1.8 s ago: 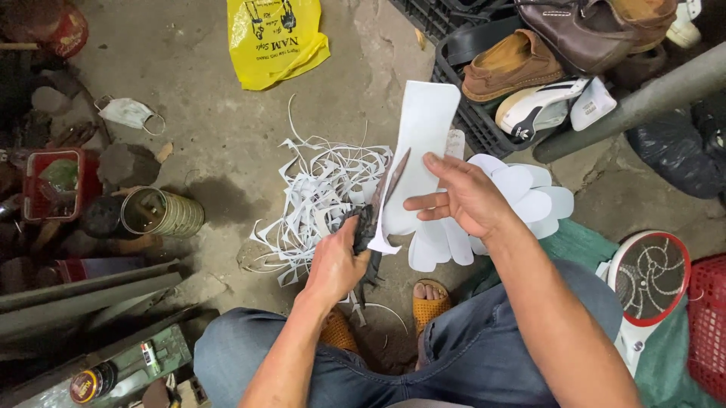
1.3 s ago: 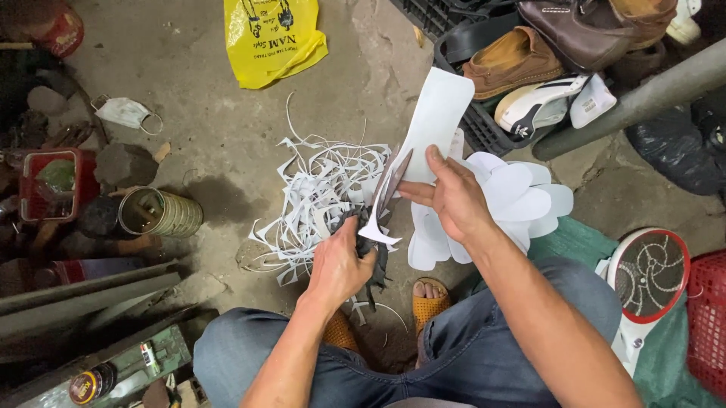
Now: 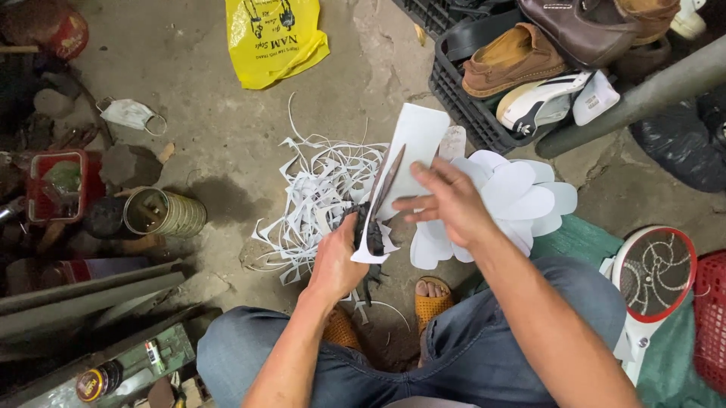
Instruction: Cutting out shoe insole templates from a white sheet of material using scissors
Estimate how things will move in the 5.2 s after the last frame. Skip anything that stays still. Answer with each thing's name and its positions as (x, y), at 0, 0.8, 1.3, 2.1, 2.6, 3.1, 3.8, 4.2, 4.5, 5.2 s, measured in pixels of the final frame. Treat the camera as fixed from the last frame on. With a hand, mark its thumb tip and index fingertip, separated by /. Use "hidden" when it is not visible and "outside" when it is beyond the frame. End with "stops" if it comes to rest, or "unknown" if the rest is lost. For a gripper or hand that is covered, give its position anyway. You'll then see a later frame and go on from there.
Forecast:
white insole sheet: (412, 153) (425, 149) (422, 151) (406, 168) (409, 174) (408, 179) (412, 178) (408, 186) (410, 186) (418, 199)
right hand: (415, 161)/(414, 178) (427, 154)/(434, 181) (423, 162)/(417, 180) (402, 178)/(407, 197) (416, 163)/(414, 177) (412, 167)/(413, 185) (415, 170)/(407, 179) (410, 178)/(400, 183) (416, 178)/(407, 181) (421, 185)/(413, 185)

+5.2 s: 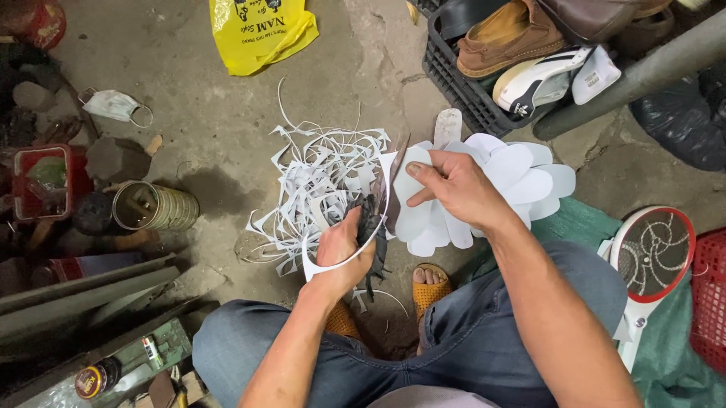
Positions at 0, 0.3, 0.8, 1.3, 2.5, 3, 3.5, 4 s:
large scissors with black wrapped handles: (374, 204) (376, 205) (377, 205) (377, 205) (382, 210) (354, 213) (338, 196) (380, 213)
white insole sheet: (413, 185) (424, 187) (425, 190) (425, 192) (428, 190) (434, 187) (424, 177) (422, 188)
left hand: (365, 237)/(365, 217) (366, 243)/(365, 220) (371, 246)/(367, 224) (370, 245)/(367, 220) (366, 254)/(369, 228) (364, 237)/(367, 215) (358, 222)/(355, 206) (382, 255)/(383, 238)
right hand: (415, 170)/(408, 170) (415, 167)/(423, 174) (416, 174)/(426, 186) (413, 181)/(411, 174) (418, 186)/(420, 177) (431, 166)/(437, 167) (465, 125)/(455, 123) (439, 129)/(448, 154)

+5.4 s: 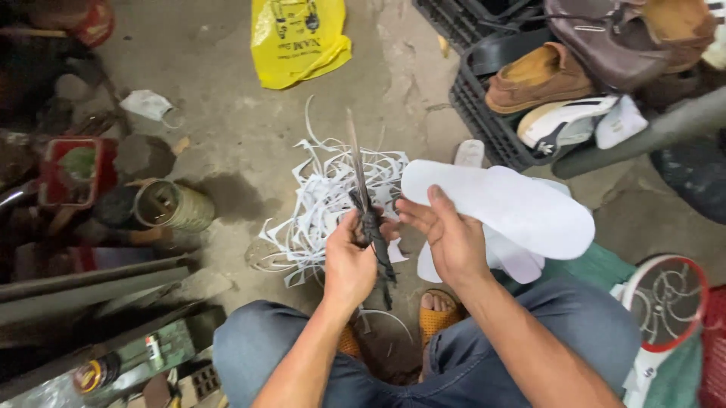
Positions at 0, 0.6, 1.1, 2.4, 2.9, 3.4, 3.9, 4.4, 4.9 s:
large scissors with black wrapped handles: (365, 202) (410, 217) (410, 216) (407, 215) (407, 216) (406, 216) (406, 217) (405, 218) (404, 225)
white insole sheet: (499, 204) (515, 202) (517, 206) (528, 203) (531, 200) (539, 189) (532, 187) (532, 184) (548, 178)
left hand: (393, 226)/(382, 211) (420, 258)/(403, 225) (425, 257)/(408, 229) (415, 255)/(405, 238) (421, 256)/(408, 239) (411, 260)/(398, 237) (412, 261)/(402, 233) (408, 259)/(400, 233) (398, 267)/(394, 250)
right hand: (434, 188)/(414, 200) (441, 188)/(430, 192) (438, 186)/(427, 191) (444, 190)/(438, 189) (443, 191)/(440, 184) (445, 195)/(444, 187) (438, 202)/(438, 194) (440, 203)/(437, 195) (454, 205)/(453, 194)

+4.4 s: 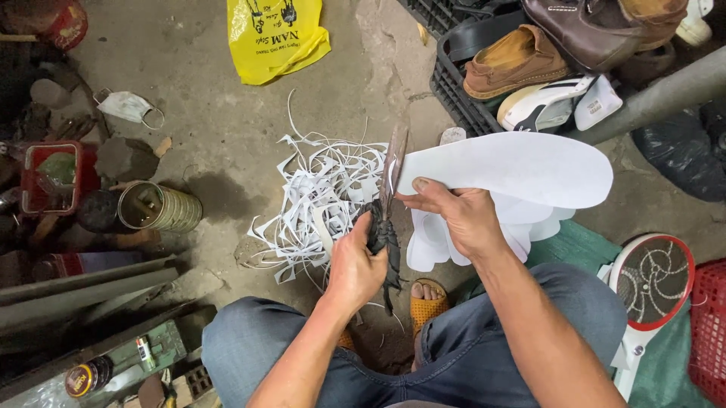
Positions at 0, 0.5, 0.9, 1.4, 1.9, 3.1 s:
large scissors with black wrapped handles: (385, 207) (385, 215) (354, 219) (366, 217) (372, 220) (197, 209)
white insole sheet: (508, 168) (523, 161) (516, 150) (508, 160) (495, 159) (434, 194)
left hand: (389, 248)/(380, 223) (381, 257)/(376, 240) (371, 241)/(373, 224) (369, 254)/(368, 236) (370, 257)/(364, 230) (243, 220)/(242, 206)
right hand: (418, 191)/(416, 183) (432, 192)/(431, 181) (430, 193)/(430, 184) (427, 188)/(422, 182) (417, 200)/(413, 196) (548, 248)/(532, 248)

